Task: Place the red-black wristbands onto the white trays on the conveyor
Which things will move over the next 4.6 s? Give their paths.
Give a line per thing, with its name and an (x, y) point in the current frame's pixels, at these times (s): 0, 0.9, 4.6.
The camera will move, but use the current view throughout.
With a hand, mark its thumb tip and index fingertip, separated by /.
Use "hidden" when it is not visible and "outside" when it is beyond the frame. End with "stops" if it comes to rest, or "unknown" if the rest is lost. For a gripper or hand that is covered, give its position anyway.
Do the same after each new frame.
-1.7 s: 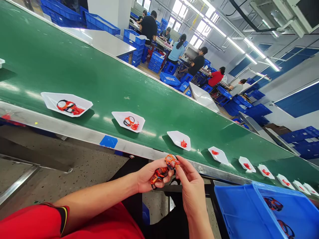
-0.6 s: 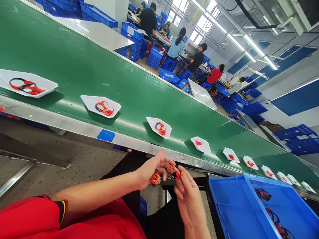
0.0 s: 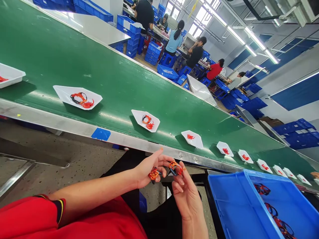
red-black wristband: (175, 168) (183, 136) hidden
red-black wristband: (154, 175) (171, 174) hidden
left hand: (164, 148)/(175, 161) (162, 147)/(176, 160) (268, 196)/(260, 191)
right hand: (184, 168)/(182, 163) (172, 174)/(170, 164) (276, 191)/(274, 184)

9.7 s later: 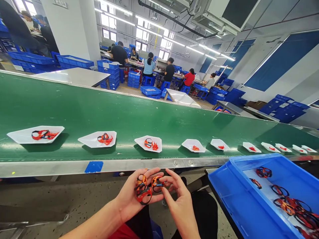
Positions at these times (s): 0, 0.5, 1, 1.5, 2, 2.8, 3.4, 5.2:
red-black wristband: (157, 184) (157, 185) (179, 147) (170, 143) (170, 143) (170, 143) (170, 143) hidden
red-black wristband: hidden hidden (139, 177) (144, 180) (158, 178) (185, 144) (173, 137) (173, 137)
bunch of red-black wristbands: (143, 189) (144, 188) (143, 191) (146, 191) (148, 195) (152, 185) (162, 180) (227, 144)
left hand: (148, 169)/(159, 169) (147, 169)/(158, 166) (147, 165)/(156, 170) (150, 167)/(157, 177) (154, 170)/(162, 182) (152, 169)/(157, 174) (150, 168)/(159, 172) (162, 183)/(161, 187)
right hand: (164, 186)/(166, 171) (165, 190)/(160, 181) (182, 148)/(179, 145) (160, 179)/(155, 182) (166, 179)/(162, 186) (186, 147)/(185, 147) (166, 183)/(162, 190) outside/(305, 220)

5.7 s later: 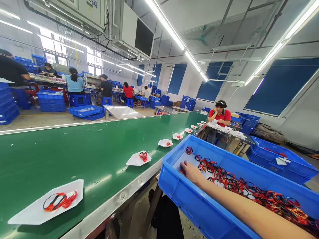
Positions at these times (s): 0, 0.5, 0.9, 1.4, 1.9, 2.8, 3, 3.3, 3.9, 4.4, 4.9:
red-black wristband: hidden hidden hidden hidden (195, 151) (189, 149) (179, 140) (137, 158) (121, 166) stops
red-black wristband: (183, 169) (207, 153) (187, 162) (193, 152) (190, 153) (185, 154) (176, 160) (137, 176) (137, 169) (138, 165) (135, 166)
right hand: (180, 171)/(180, 168) (198, 148)/(197, 155) (186, 173)/(179, 158) (199, 153)/(191, 145) (201, 148)/(192, 146) (193, 146)/(189, 149) (182, 140)/(179, 141) (138, 155)/(139, 155) (141, 166)/(141, 171) (142, 160)/(151, 167) (140, 161)/(150, 167)

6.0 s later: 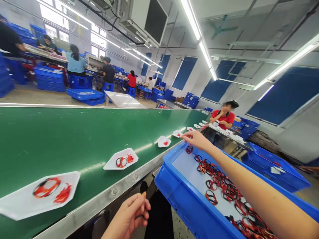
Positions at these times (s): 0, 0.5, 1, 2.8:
right hand: (182, 138)/(182, 142) (197, 164)/(198, 160) (193, 144)/(193, 148) (123, 168)/(118, 169)

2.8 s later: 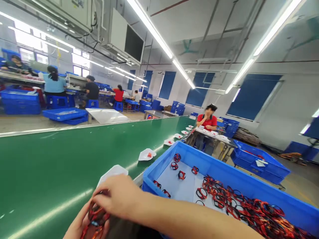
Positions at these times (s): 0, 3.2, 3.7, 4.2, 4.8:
bunch of red-black wristbands: (96, 220) hidden (88, 212) outside outside
red-black wristband: hidden hidden hidden (100, 189) (67, 212)
right hand: (97, 197)/(92, 199) (86, 211)/(98, 210) (88, 206)/(95, 203) (105, 185)/(105, 187) (80, 205)/(82, 210)

